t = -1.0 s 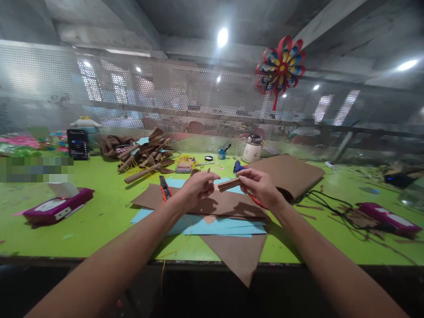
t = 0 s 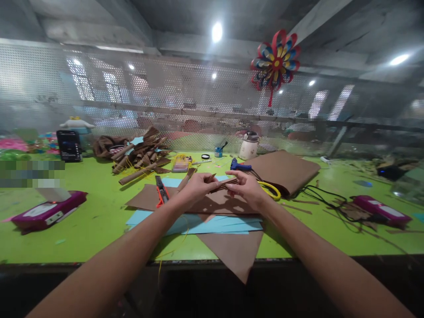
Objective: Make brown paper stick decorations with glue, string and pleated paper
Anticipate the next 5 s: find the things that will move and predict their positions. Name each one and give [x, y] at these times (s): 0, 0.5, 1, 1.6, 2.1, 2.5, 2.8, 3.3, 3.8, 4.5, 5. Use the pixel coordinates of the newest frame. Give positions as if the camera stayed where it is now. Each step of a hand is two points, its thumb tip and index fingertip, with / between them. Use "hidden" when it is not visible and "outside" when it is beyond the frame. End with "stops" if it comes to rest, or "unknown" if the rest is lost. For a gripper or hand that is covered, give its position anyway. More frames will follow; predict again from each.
bunch of brown paper sticks: [223, 184] [222, 183] [216, 184] [223, 179] [220, 180] [209, 174] [199, 167] [199, 164] [200, 155] [207, 157] [206, 157]
scissors with red and yellow handles: [265, 189] [265, 189] [265, 189] [265, 189] [265, 189] [255, 189] [250, 185] [258, 182] [234, 187] [231, 189] [230, 190]
left hand: [222, 184]/[219, 188] [216, 179]/[212, 183] [212, 176]/[208, 180] [219, 181]/[217, 183] [217, 179]/[219, 176] [203, 171]/[204, 168] [193, 166]/[192, 164] [192, 165]/[193, 162] [197, 161]/[199, 158] [203, 162]/[206, 159] [203, 162]/[205, 159]
right hand: [228, 187]/[226, 173] [226, 188]/[226, 173] [224, 193]/[226, 168] [230, 187]/[232, 164] [227, 188]/[228, 166] [248, 182]/[250, 183] [250, 190]/[250, 181] [260, 186]/[256, 181] [221, 181]/[222, 181] [219, 185]/[219, 183] unknown

